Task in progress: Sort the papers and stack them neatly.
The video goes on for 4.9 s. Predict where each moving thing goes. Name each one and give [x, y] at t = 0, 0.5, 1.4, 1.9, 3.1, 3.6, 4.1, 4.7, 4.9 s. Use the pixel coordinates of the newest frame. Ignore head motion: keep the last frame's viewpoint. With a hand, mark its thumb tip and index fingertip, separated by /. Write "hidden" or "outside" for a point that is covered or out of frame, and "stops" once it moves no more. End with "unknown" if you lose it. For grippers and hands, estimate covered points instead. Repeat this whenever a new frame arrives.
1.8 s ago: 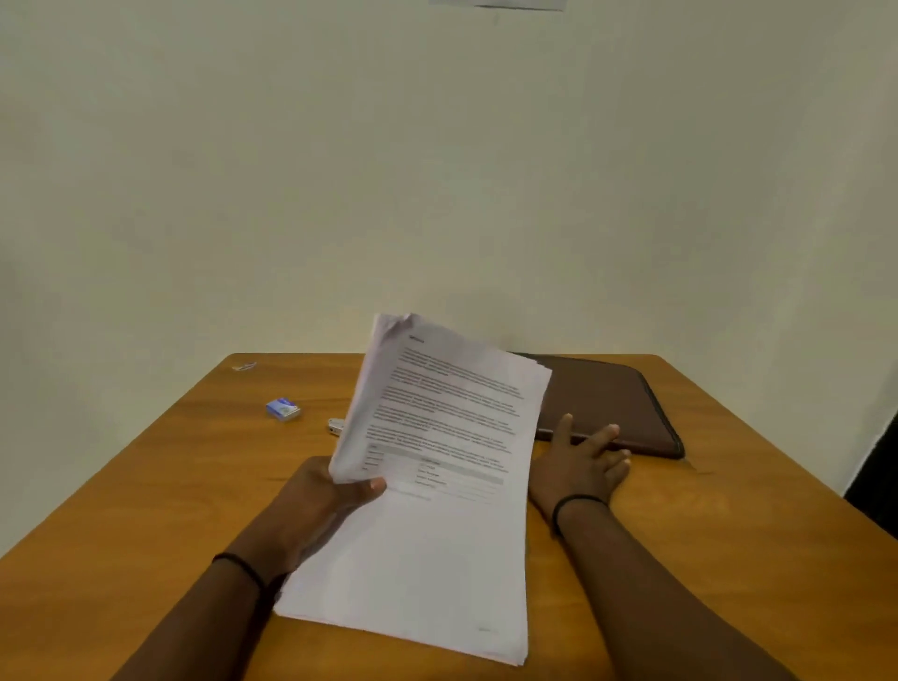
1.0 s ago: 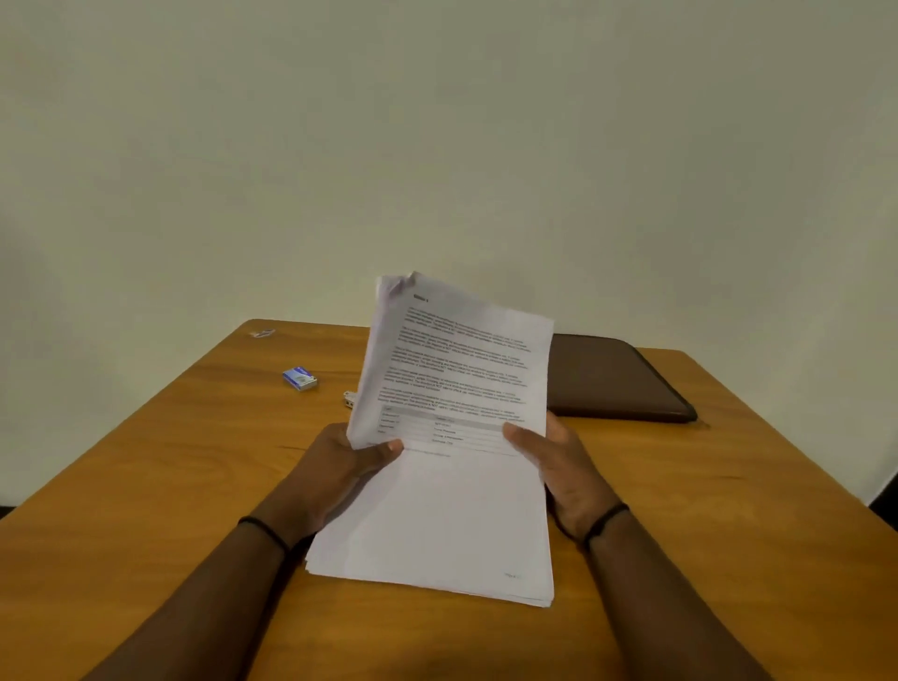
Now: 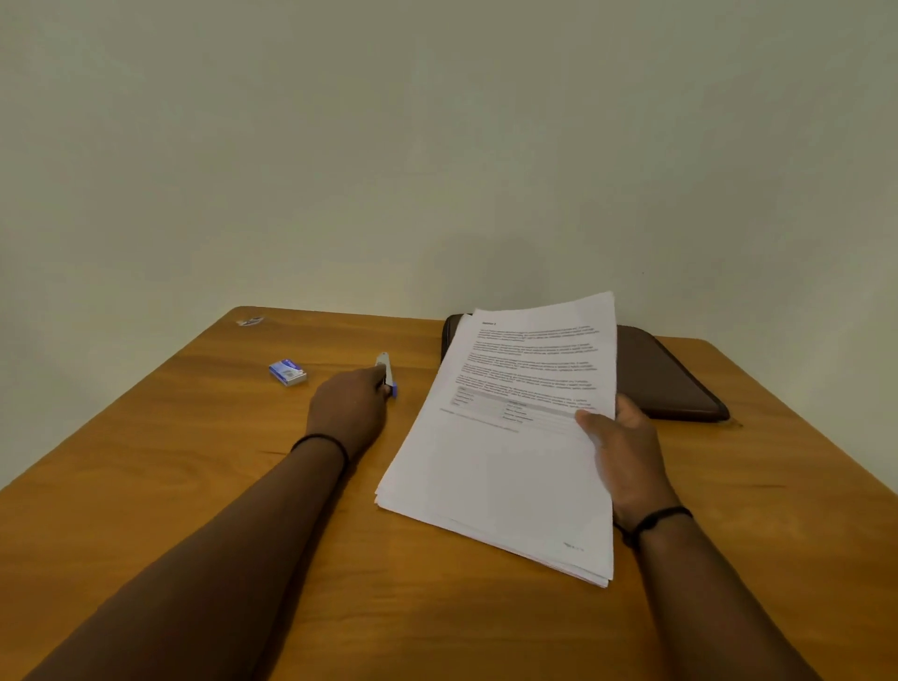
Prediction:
thick stack of printed papers: [515, 433] [499, 423] [480, 455] [490, 369] [496, 453] [483, 430] [539, 516] [540, 541] [530, 526]
small blue and silver stapler: [386, 375] [396, 345] hidden hidden hidden hidden hidden [384, 358] [384, 358]
left hand: [380, 380]/[381, 366] [381, 352]/[392, 337] [399, 379]/[411, 402] [417, 347]/[416, 303] [377, 278]/[416, 291] [397, 431]/[415, 410] [373, 394]/[397, 390] [375, 456]/[381, 463] [369, 451]/[376, 454]
right hand: [576, 416]/[573, 387] [558, 404]/[553, 377] [542, 430]/[535, 402] [568, 367]/[561, 324] [585, 431]/[576, 381] [534, 531]/[537, 476] [650, 511]/[618, 463] [597, 517]/[578, 489] [575, 510]/[577, 456]

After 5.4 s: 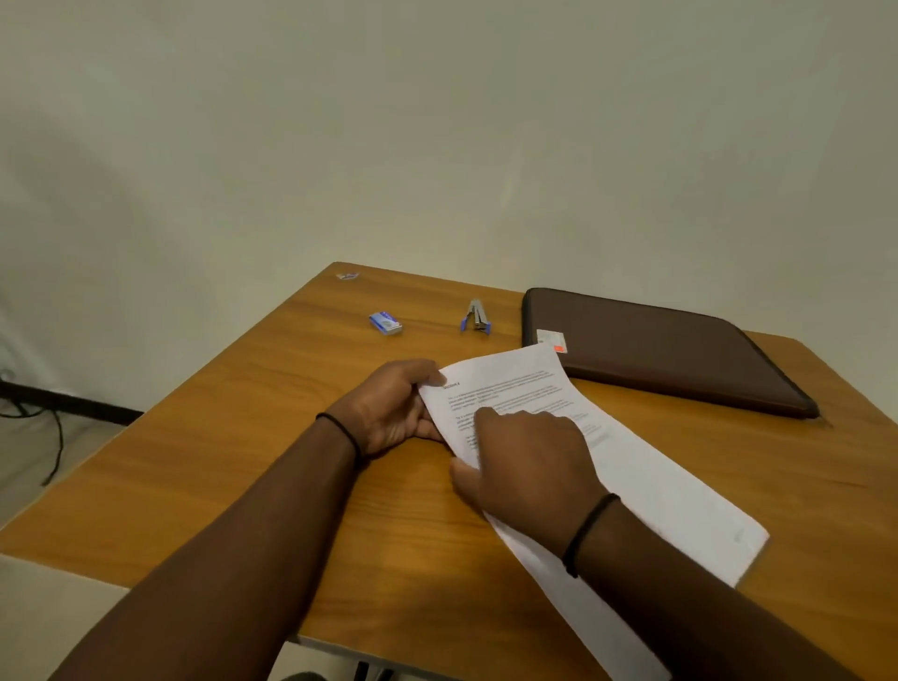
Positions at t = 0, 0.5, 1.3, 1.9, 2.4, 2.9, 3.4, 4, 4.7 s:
thick stack of printed papers: [582, 484] [563, 458] [593, 467] [583, 473] [582, 470] [595, 475] [595, 475] [602, 478] [606, 480]
left hand: [445, 387]/[459, 389] [436, 382]/[469, 386] [430, 350]/[468, 388] [426, 344]/[467, 389] [425, 342]/[467, 387] [426, 342]/[465, 386] [442, 390]/[465, 391] [438, 398]/[458, 387] [442, 367]/[464, 385]
right hand: [444, 447]/[475, 432] [423, 441]/[451, 444] [437, 447]/[465, 426] [477, 417]/[502, 417] [442, 448]/[462, 412] [461, 435]/[474, 440] [516, 400]/[501, 372] [460, 437]/[469, 433] [468, 434]/[490, 449]

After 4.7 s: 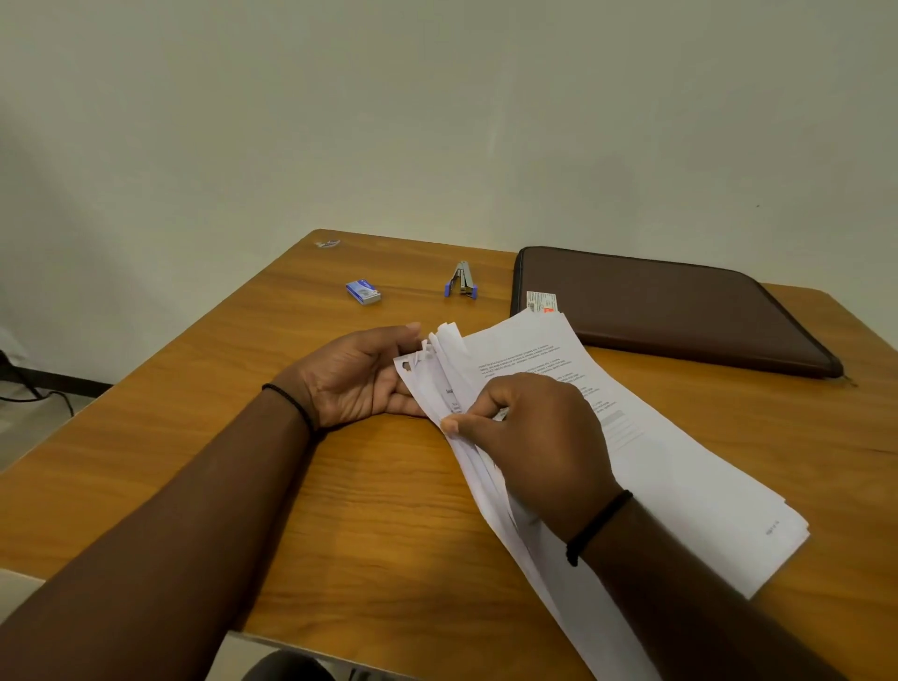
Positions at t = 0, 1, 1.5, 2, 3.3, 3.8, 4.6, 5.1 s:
thick stack of printed papers: [596, 466] [604, 468] [603, 464] [610, 466] hidden hidden hidden [711, 565]
thin set of printed transcript pages: hidden hidden hidden hidden [48, 208] [205, 180] [694, 484] [777, 533]
left hand: [422, 334]/[452, 353] [438, 365]/[439, 372] [427, 350]/[443, 361] [456, 369]/[454, 382] outside/[22, 50] outside [539, 317]/[478, 270] [512, 367]/[472, 373]
right hand: [447, 409]/[474, 425] [487, 386]/[517, 325] [507, 369]/[531, 397] [497, 372]/[518, 381] [420, 91]/[488, 152] [737, 287]/[707, 293] [756, 371]/[732, 351] [841, 497]/[817, 475]

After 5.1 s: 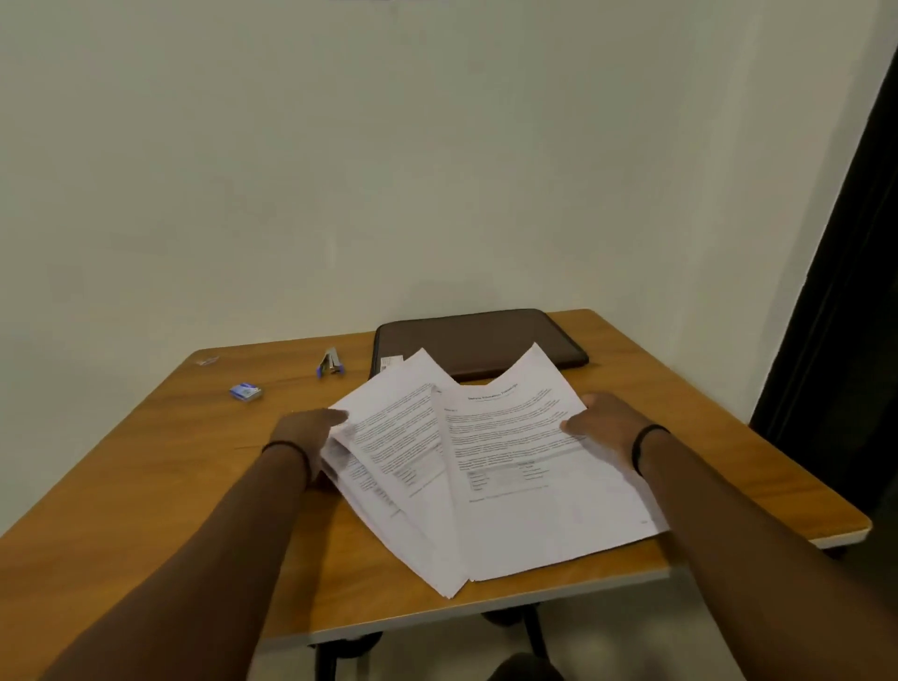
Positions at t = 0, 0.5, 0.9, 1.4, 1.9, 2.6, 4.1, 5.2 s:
thick stack of printed papers: [407, 463] [369, 456] [298, 466] [263, 469] [262, 460] [298, 462] [295, 495] [295, 495]
thin set of printed transcript pages: [533, 466] [516, 466] [549, 450] [568, 452] [568, 452] [568, 452] [568, 452] [556, 482]
left hand: [356, 414]/[332, 429] [325, 416]/[318, 400] [292, 430]/[285, 411] [258, 412]/[273, 409] [241, 417]/[260, 410] [252, 418]/[260, 406] [285, 336]/[297, 325] [263, 327]/[285, 321]
right hand: [566, 433]/[554, 425] [547, 406]/[552, 376] [423, 457]/[432, 410] [366, 430]/[382, 409] [274, 429]/[285, 377] [328, 409]/[331, 392] [342, 301]/[318, 306] [399, 460]/[445, 448]

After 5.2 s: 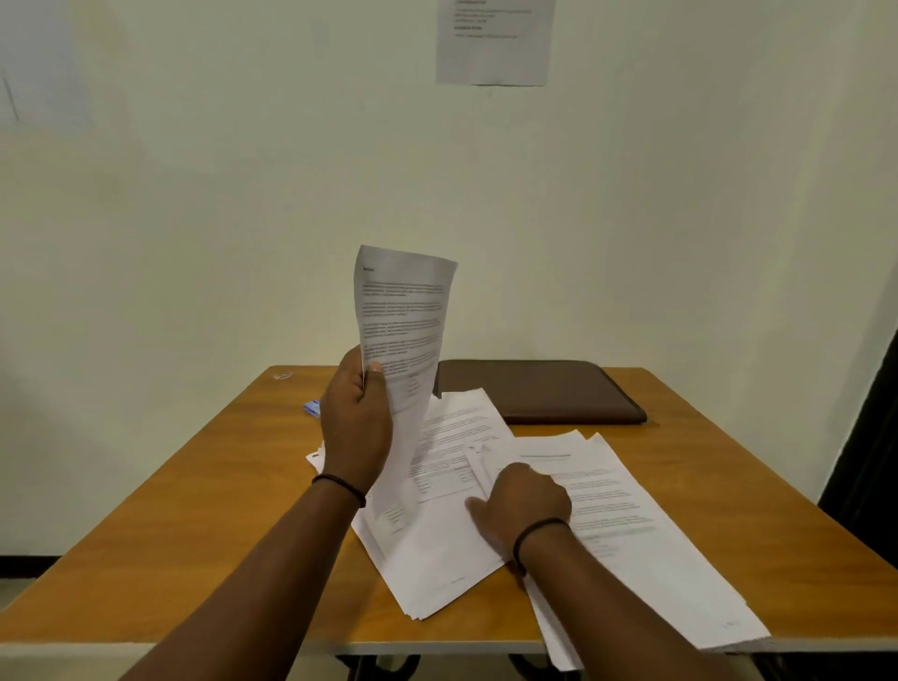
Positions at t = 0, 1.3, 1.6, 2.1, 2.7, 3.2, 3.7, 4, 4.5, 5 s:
thick stack of printed papers: [438, 498] [438, 498] [438, 498] [442, 482] [378, 481] [333, 455] [352, 449] [362, 449] [365, 445] [371, 445]
thin set of printed transcript pages: [610, 541] [511, 429] [616, 499] [654, 527] stops
left hand: [377, 357]/[393, 353] [458, 384]/[471, 371] [514, 454]/[514, 474] [352, 446]/[337, 462] [357, 458]/[360, 456] [337, 433]/[355, 431] [353, 440]/[364, 427] [350, 447]/[360, 430] [356, 433]/[364, 425] [356, 445]/[360, 426]
right hand: [466, 493]/[508, 488] [558, 385]/[545, 382] [643, 451]/[650, 440] [484, 442]/[492, 459] [401, 466]/[413, 472] [391, 446]/[379, 441] [369, 442]/[375, 454] [374, 436]/[388, 453] [359, 450]/[380, 431] [394, 439]/[404, 419]

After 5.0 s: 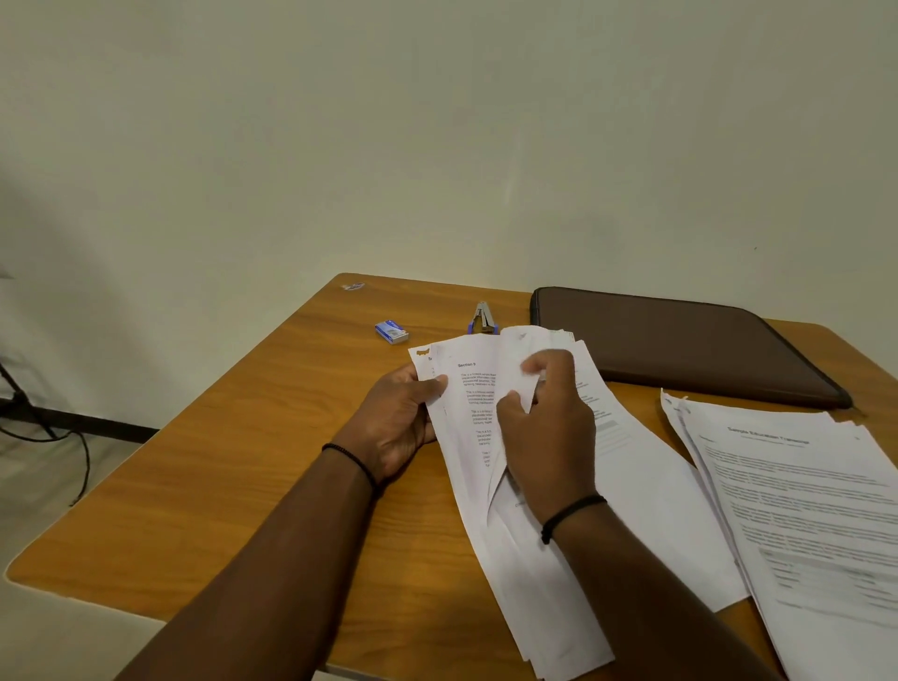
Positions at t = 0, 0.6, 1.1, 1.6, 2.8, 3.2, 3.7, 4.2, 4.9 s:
thick stack of printed papers: [568, 484] [571, 490] [571, 490] [571, 491] [569, 494] [572, 493] [582, 495] [575, 492] [589, 491]
left hand: [448, 385]/[455, 362] [457, 380]/[464, 358] [457, 375]/[466, 356] [458, 378]/[467, 360] [491, 385]/[457, 335] [476, 370]/[484, 380] [493, 375]/[477, 405] [491, 396]/[488, 388] [465, 387]/[456, 392]
right hand: [503, 389]/[520, 364] [490, 392]/[496, 395] [497, 389]/[501, 367] [516, 384]/[514, 398] [519, 380]/[519, 399] [512, 383]/[517, 400] [511, 382]/[518, 399] [522, 381]/[522, 396] [495, 376]/[509, 361]

